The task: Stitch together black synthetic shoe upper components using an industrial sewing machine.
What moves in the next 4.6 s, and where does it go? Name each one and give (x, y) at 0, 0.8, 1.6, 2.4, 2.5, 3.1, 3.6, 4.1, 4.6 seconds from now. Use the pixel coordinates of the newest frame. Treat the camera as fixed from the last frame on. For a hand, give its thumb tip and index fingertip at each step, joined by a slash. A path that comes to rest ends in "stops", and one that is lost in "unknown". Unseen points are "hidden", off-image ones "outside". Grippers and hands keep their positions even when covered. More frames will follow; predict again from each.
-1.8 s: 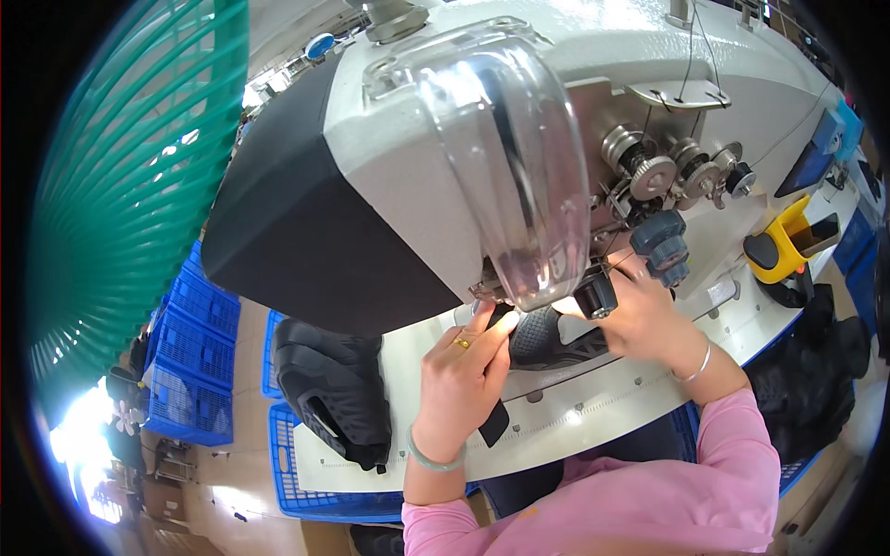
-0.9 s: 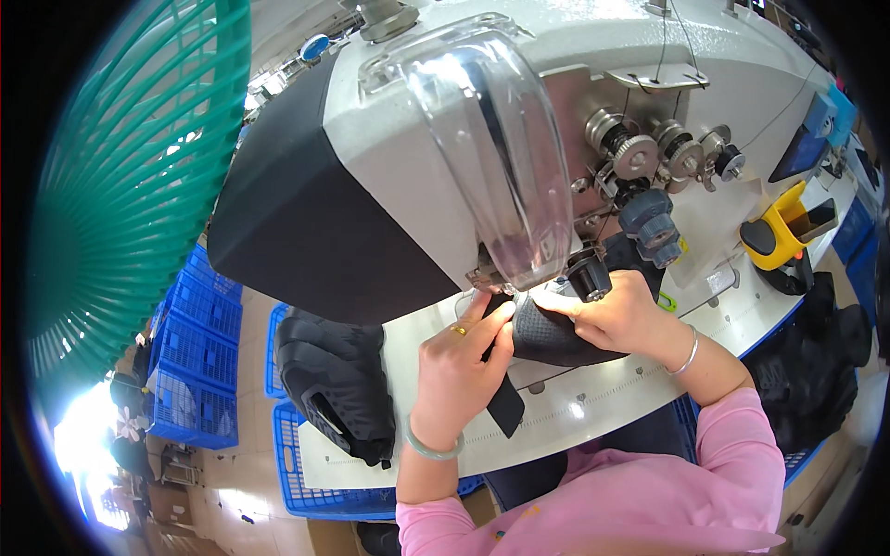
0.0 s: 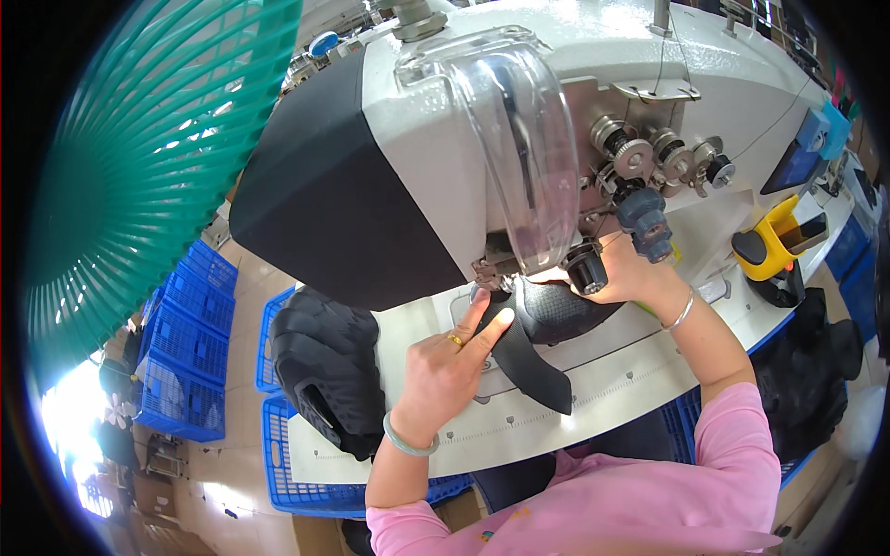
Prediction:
black shoe upper: (563, 311) (562, 337) (573, 320) (568, 310) (567, 310) (566, 309) (566, 316) (565, 319) (548, 337)
curved black synthetic strip: (521, 361) (524, 322) (551, 342) (549, 334) (548, 334) (545, 334) (546, 332) (543, 334) (536, 312)
left hand: (475, 347)/(505, 317) (487, 336)/(497, 307) (498, 340)/(514, 309) (501, 336)/(510, 310) (500, 338)/(511, 310) (496, 331)/(508, 307) (498, 338)/(512, 311) (492, 337)/(511, 308) (507, 331)/(508, 308)
right hand: (572, 281)/(568, 275) (570, 332)/(541, 322) (557, 333)/(547, 316) (567, 321)/(537, 312) (568, 321)/(538, 312) (551, 325)/(532, 310) (558, 332)/(545, 315) (564, 344)/(538, 325) (552, 345)/(532, 318)

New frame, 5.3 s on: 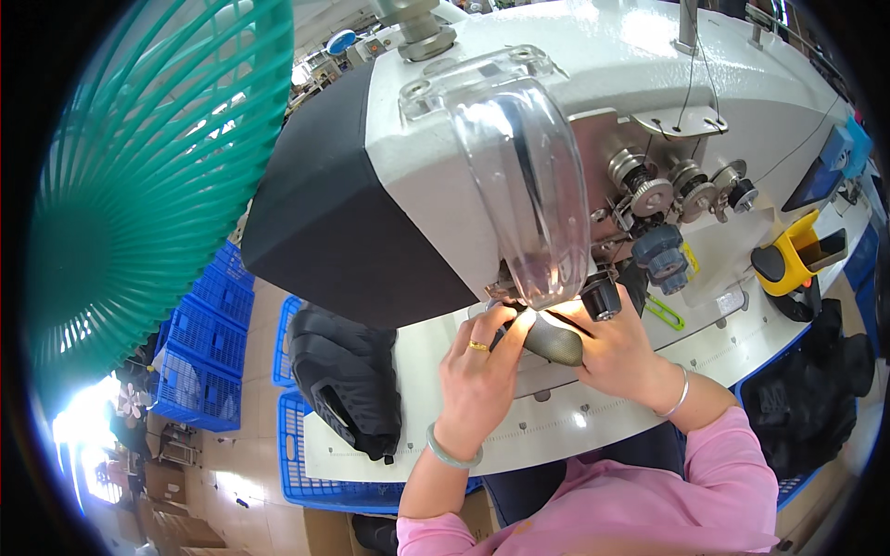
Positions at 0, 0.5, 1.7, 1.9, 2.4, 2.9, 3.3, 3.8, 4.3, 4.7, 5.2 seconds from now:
black shoe upper: (573, 325) (552, 346) (556, 345) (573, 333) (572, 330) (555, 343) (573, 326) (572, 323) (555, 336) (566, 324) (566, 329)
curved black synthetic strip: (551, 341) (546, 311) (538, 306) (549, 343) (551, 338) (528, 312) (548, 342) (543, 335) (520, 300) (541, 339) (541, 333)
left hand: (512, 346)/(525, 319) (520, 333)/(518, 312) (521, 319)/(518, 307) (513, 344)/(524, 324) (511, 342)/(527, 324) (516, 331)/(517, 309) (511, 344)/(525, 324) (512, 343)/(528, 312) (514, 315)/(516, 300) (510, 345)/(525, 321) (510, 344)/(523, 315)
right hand: (568, 351)/(556, 333) (556, 351)/(540, 327) (543, 353)/(534, 327) (564, 363)/(553, 342) (577, 355)/(557, 340) (549, 355)/(542, 331) (571, 360)/(562, 346) (571, 353)/(554, 333) (540, 349)/(533, 321) (562, 357)/(547, 337) (569, 348)/(550, 332)

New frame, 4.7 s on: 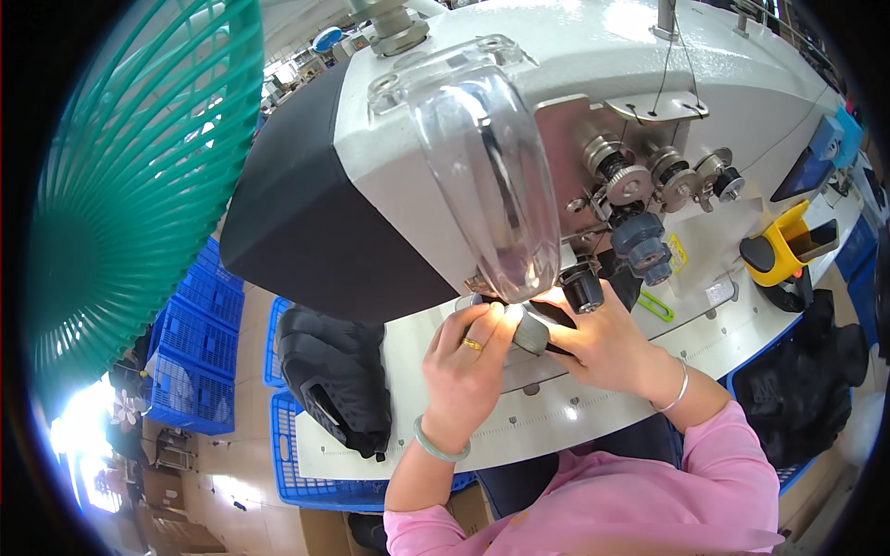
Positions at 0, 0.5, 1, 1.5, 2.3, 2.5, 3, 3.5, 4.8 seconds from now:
black shoe upper: (553, 317) (554, 322) (551, 336) (550, 337) (545, 337) (544, 338) (550, 339) (546, 345) (544, 345)
curved black synthetic strip: (528, 332) (528, 326) (520, 305) (526, 323) (523, 320) (520, 319) (515, 301) (510, 302) (505, 297)
left hand: (497, 339)/(512, 315) (498, 338)/(510, 308) (497, 333)/(502, 308) (496, 341)/(509, 312) (504, 336)/(517, 312) (503, 333)/(516, 308) (501, 330)/(502, 309) (497, 332)/(506, 311) (495, 317)/(499, 305)
right hand: (550, 350)/(535, 330) (557, 341)/(538, 325) (564, 341)/(539, 317) (559, 347)/(538, 321) (553, 355)/(536, 320) (542, 358)/(530, 323) (558, 329)/(544, 290) (547, 335)/(537, 294) (539, 320)/(542, 301)

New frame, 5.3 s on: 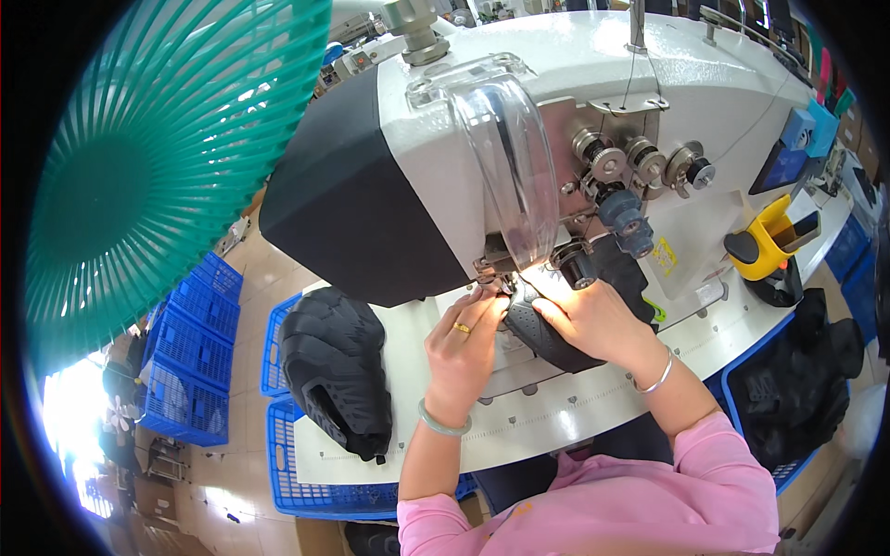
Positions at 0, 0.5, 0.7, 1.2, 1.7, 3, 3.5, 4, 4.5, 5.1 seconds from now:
black shoe upper: (556, 338) (567, 325) (563, 307) (542, 306) (526, 297) (505, 283) (501, 260) (393, 303) (526, 401) (538, 414)
curved black synthetic strip: (505, 296) (502, 299) (492, 296) (486, 309) (488, 309) (488, 307) (496, 318) (504, 330) (513, 343) (514, 349)
left hand: (496, 314)/(501, 301) (498, 316)/(503, 306) (502, 314)/(506, 305) (500, 338)/(496, 306) (522, 353)/(510, 308) (529, 345)/(511, 305) (476, 306)/(461, 277) (345, 256)/(331, 243) (493, 360)/(500, 375) (513, 362)/(520, 377)
right hand: (535, 311)/(546, 307) (539, 294)/(543, 287) (527, 284)/(526, 271) (539, 333)/(544, 297) (549, 314)/(531, 291) (541, 304)/(519, 284) (553, 303)/(544, 288) (564, 295)/(555, 284) (521, 361)/(510, 367) (532, 332)/(538, 364)

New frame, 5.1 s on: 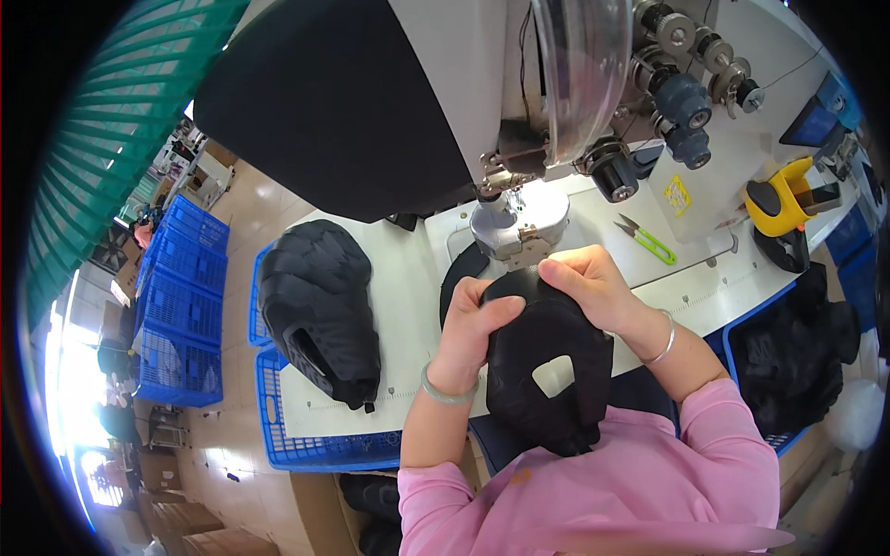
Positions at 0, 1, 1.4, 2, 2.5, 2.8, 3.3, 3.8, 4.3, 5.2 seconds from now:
black shoe upper: (548, 359) (324, 314) stops
black shoe upper: hidden hidden hidden (783, 264) (847, 323) (698, 294) (548, 274) (554, 279) (555, 271) (557, 271)
curved black synthetic strip: (459, 274) (459, 274) (459, 274) (464, 289) (449, 288) (448, 313) (491, 336) stops
left hand: (516, 296)/(524, 314) (265, 329)/(252, 332) (250, 330)/(244, 320) (458, 287)/(454, 263) (445, 268)/(430, 238) (440, 271)/(427, 229) (500, 290)/(501, 247) (511, 276)/(515, 247) (511, 267)/(515, 238) (503, 272)/(512, 246)
right hand: (538, 264)/(542, 301) (629, 332)/(613, 326) (805, 244)/(810, 253) (817, 251)/(818, 247) (842, 308)/(849, 301) (738, 291)/(738, 279) (570, 277)/(558, 255) (575, 281)/(557, 257) (585, 264)/(555, 247) (589, 255)/(545, 245)

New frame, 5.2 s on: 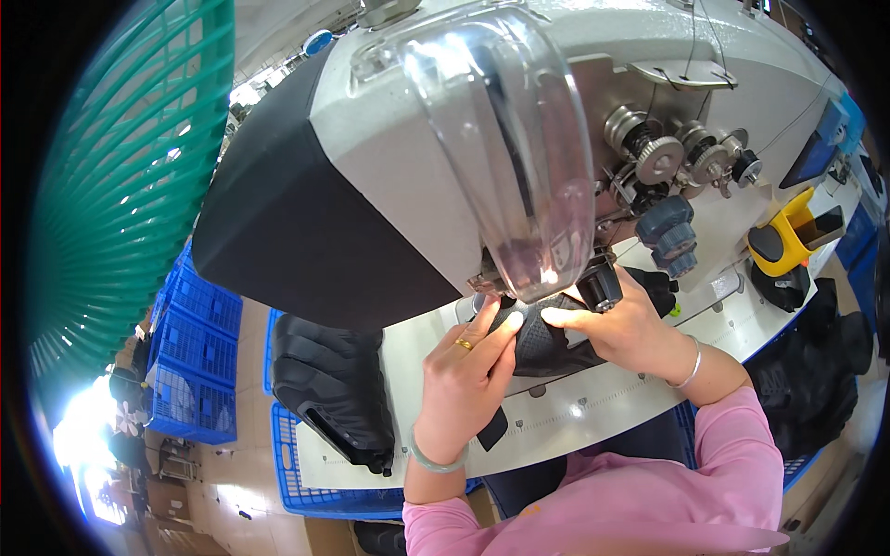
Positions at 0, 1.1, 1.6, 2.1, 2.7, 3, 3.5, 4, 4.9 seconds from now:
black shoe upper: (559, 341) (560, 328) (565, 330) (570, 319) (571, 318) (581, 334) (570, 313) (571, 317) (580, 306)
curved black synthetic strip: (492, 417) (499, 402) (512, 390) (531, 372) (551, 358) (536, 330) (556, 358) (560, 346) (558, 334)
left hand: (506, 344)/(514, 319) (501, 343)/(508, 314) (506, 344)/(512, 312) (478, 359)/(511, 323) (494, 352)/(519, 314) (492, 333)/(501, 311) (502, 353)/(520, 322) (503, 341)/(518, 311) (506, 342)/(518, 313)
right hand: (591, 319)/(547, 316) (556, 345)/(538, 307) (562, 332)/(550, 304) (574, 315)/(547, 288) (572, 334)/(543, 315) (572, 329)/(544, 323) (570, 350)/(550, 332) (565, 333)/(548, 318) (573, 328)/(545, 308)

